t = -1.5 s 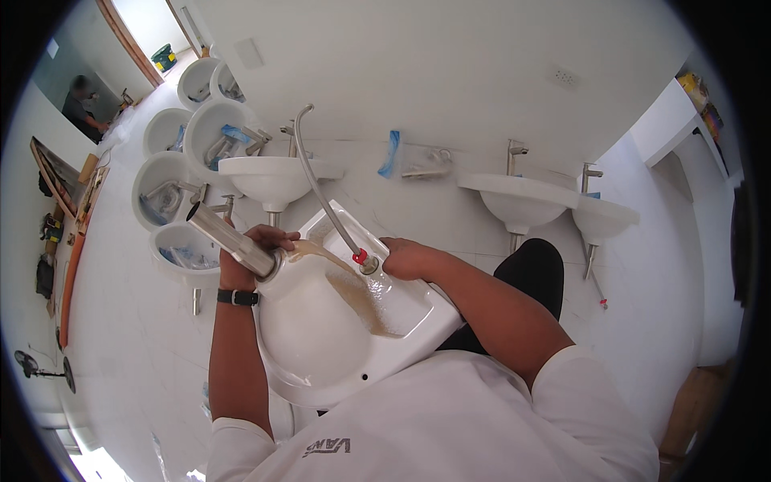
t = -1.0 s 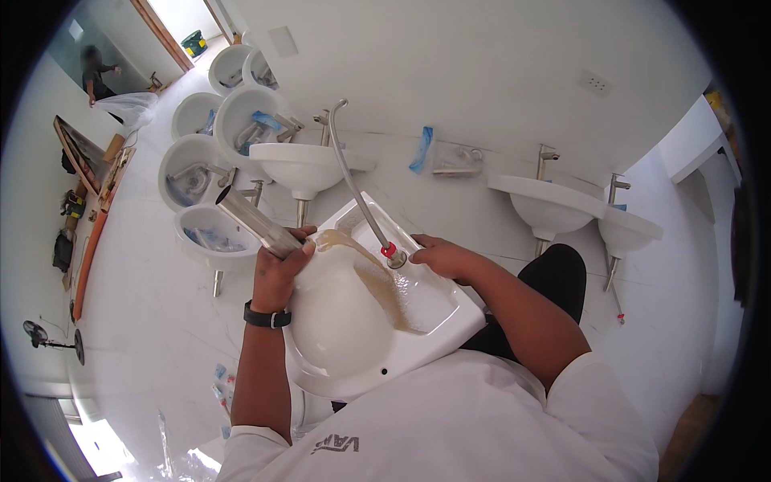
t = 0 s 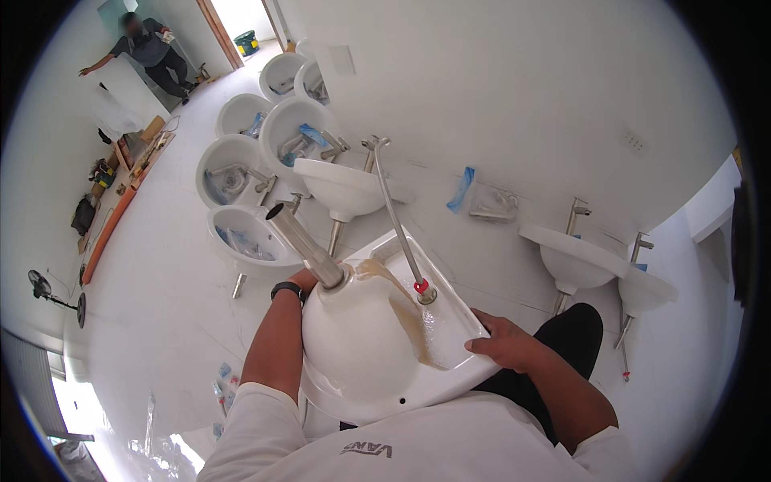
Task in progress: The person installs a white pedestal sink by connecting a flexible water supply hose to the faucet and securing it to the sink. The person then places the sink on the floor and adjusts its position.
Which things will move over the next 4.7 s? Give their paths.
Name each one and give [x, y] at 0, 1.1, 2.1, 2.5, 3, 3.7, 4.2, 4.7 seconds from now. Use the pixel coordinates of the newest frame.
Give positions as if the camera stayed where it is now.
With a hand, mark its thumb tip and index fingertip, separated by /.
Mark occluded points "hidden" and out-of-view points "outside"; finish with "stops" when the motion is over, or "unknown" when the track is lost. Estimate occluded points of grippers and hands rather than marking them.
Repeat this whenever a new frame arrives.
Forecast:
white ceramic sink with faucet and hose: [388, 335] [390, 281] [398, 372] [468, 415] [470, 372] [436, 288] [471, 247] [461, 274]
left hand: [336, 268]/[333, 273] [338, 234]/[336, 239] [357, 229]/[367, 217] [294, 388]/[320, 315] [343, 391]/[299, 343] [307, 310]/[280, 260] [361, 199]/[362, 202] [391, 239]/[386, 247]
right hand: [468, 347]/[465, 313] outside outside outside/[582, 425] [585, 301]/[537, 166] [538, 287]/[559, 240] [568, 226]/[559, 218] [530, 268]/[524, 270]

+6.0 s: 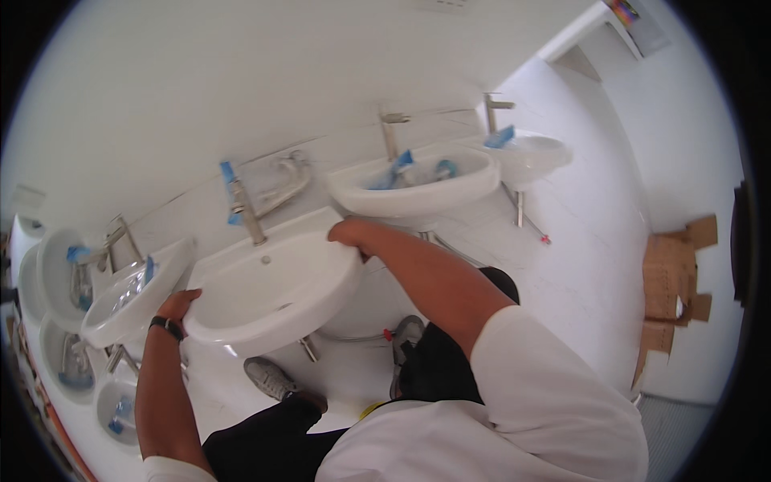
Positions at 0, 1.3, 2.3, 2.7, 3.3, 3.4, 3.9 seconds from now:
white ceramic sink with faucet and hose: [275, 284] [279, 285] [260, 284] [260, 284] [263, 286] [265, 286] [259, 274]
clear and blue bag with chrome drain trap: [272, 187] [272, 187] [260, 179] [210, 157] [192, 319] [159, 328] [159, 328]
left hand: [200, 289]/[206, 294] [209, 288]/[216, 295] [264, 349]/[262, 317] [268, 342]/[262, 313] [267, 333]/[256, 307] [266, 332]/[257, 306] [255, 316]/[245, 292]
right hand: [328, 238]/[336, 236] [331, 235]/[340, 235] [290, 191]/[287, 180] [283, 171]/[292, 159] [271, 305]/[267, 277] [293, 319]/[278, 286] [308, 300]/[289, 275]

